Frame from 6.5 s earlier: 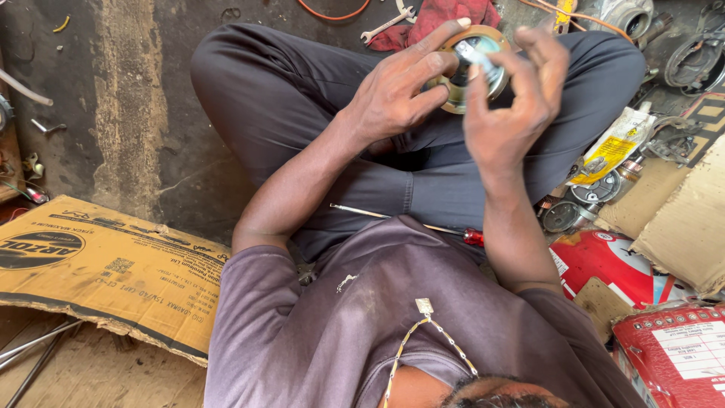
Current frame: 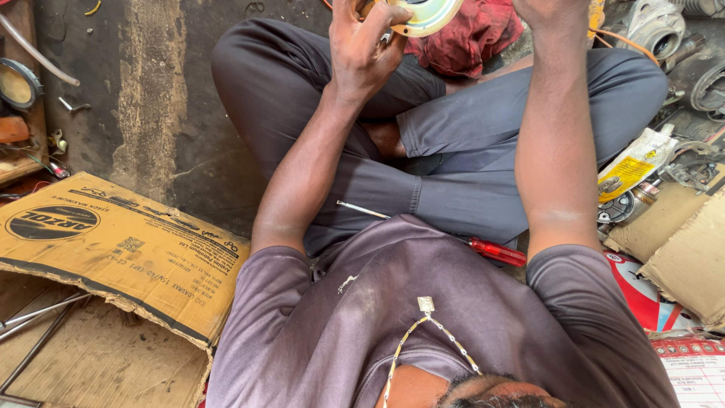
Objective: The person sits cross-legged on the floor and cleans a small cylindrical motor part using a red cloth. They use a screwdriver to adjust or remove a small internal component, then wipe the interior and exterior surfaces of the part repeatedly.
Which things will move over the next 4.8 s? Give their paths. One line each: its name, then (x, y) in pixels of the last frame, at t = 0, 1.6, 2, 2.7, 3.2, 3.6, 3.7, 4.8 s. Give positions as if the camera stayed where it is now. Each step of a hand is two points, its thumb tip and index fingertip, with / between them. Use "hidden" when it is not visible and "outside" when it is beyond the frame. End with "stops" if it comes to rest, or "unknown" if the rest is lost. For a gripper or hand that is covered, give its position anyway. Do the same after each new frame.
round brass-coloured metal housing: (417, 9) (385, 12) (395, 14) (432, 26) (441, 54) (442, 54) (445, 47) (437, 58)
red cloth: (470, 36) (461, 36) (513, 38) (425, 82) (441, 96) (436, 116) (432, 120) (451, 87)
left hand: (404, 20)/(402, 10) outside outside (366, 1)/(442, 5) outside/(456, 20) outside/(460, 20) (379, 3)/(459, 26) (399, 9)/(457, 25)

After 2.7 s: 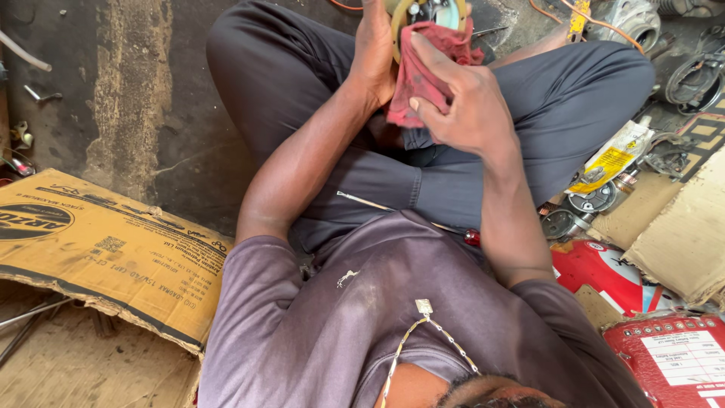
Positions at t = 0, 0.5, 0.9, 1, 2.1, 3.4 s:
round brass-coloured metal housing: (431, 16) (438, 44) (439, 44) (441, 38) (432, 49) (426, 48)
red cloth: (428, 68) (443, 83) (436, 104) (434, 106) (454, 73) (491, 98)
left hand: outside outside/(453, 11) outside/(457, 11) outside/(455, 18) outside/(452, 17) outside/(445, 14)
right hand: (419, 104)/(422, 36) (440, 106)/(427, 66) (429, 126)/(422, 69) (411, 135)/(414, 57) (455, 74)/(458, 49) (518, 104)/(503, 76)

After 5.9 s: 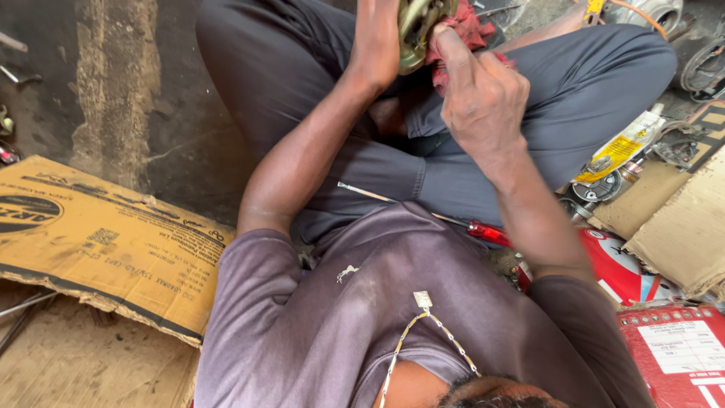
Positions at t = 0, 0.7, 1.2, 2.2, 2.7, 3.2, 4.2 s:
round brass-coloured metal housing: (419, 29) (435, 59) (438, 54) (426, 43) (421, 45) (434, 42) (433, 50)
red cloth: (462, 40) (449, 97) (460, 71) (469, 55) (455, 49) (506, 65) (480, 81)
left hand: outside outside/(451, 29) outside/(455, 24) outside outside/(425, 3) outside/(429, 2) outside/(452, 9)
right hand: (459, 65)/(446, 30) (471, 89)/(463, 73) (450, 96)/(442, 75) (487, 78)/(466, 37) (451, 86)/(446, 68) (531, 52)/(557, 44) (498, 67)/(517, 31)

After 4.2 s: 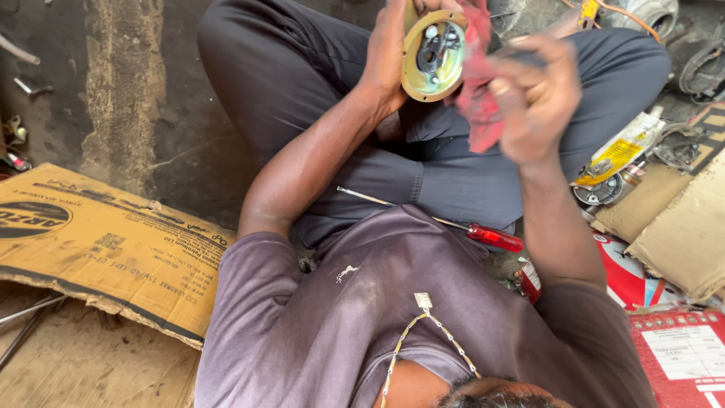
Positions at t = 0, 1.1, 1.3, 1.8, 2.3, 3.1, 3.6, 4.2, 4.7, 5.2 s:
round brass-coloured metal housing: (435, 54) (437, 56) (438, 54) (447, 55) (426, 38) (429, 55) (429, 42) (440, 45) (433, 49) (417, 38)
red cloth: (480, 85) (516, 65) (487, 98) (479, 34) (500, 65) (451, 138) (464, 129) (459, 60) (435, 122) (433, 135)
left hand: outside/(453, 14) outside/(447, 17) outside/(446, 9) outside/(460, 38) outside outside/(439, 2) outside/(446, 2) (408, 39)/(457, 21) outside/(420, 2) outside
right hand: (498, 71)/(516, 36) (561, 41)/(580, 19) (505, 87)/(525, 44) (465, 90)/(451, 43) (535, 71)/(538, 31) (484, 125)/(453, 107) (479, 141)/(486, 111) (444, 113)/(446, 72) (448, 111)/(463, 82) (445, 156)/(435, 138)

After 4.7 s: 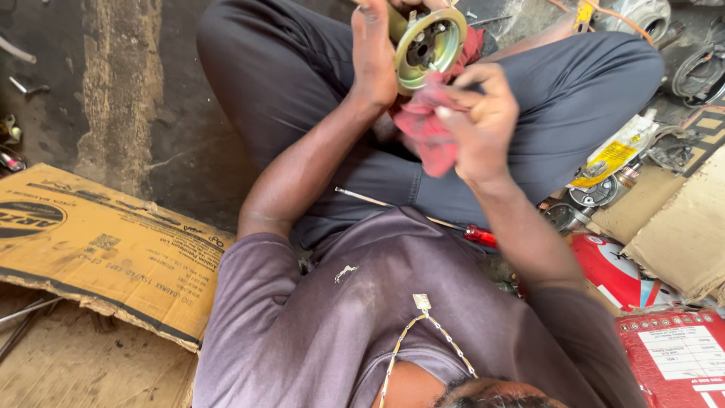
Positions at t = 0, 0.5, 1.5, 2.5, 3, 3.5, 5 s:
round brass-coloured metal housing: (429, 50) (414, 39) (409, 31) (419, 44) (428, 53) (415, 36) (404, 51)
red cloth: (433, 122) (430, 136) (444, 13) (440, 117) (442, 127) (455, 92) (451, 89)
left hand: outside/(417, 4) outside outside (376, 50)/(444, 13) (411, 54)/(446, 26) outside outside/(427, 11)
right hand: (445, 111)/(460, 83) (443, 156)/(433, 139) (435, 65)/(433, 7) (483, 88)/(448, 46) (472, 106)/(437, 49) (460, 122)/(450, 58) (435, 147)/(427, 109)

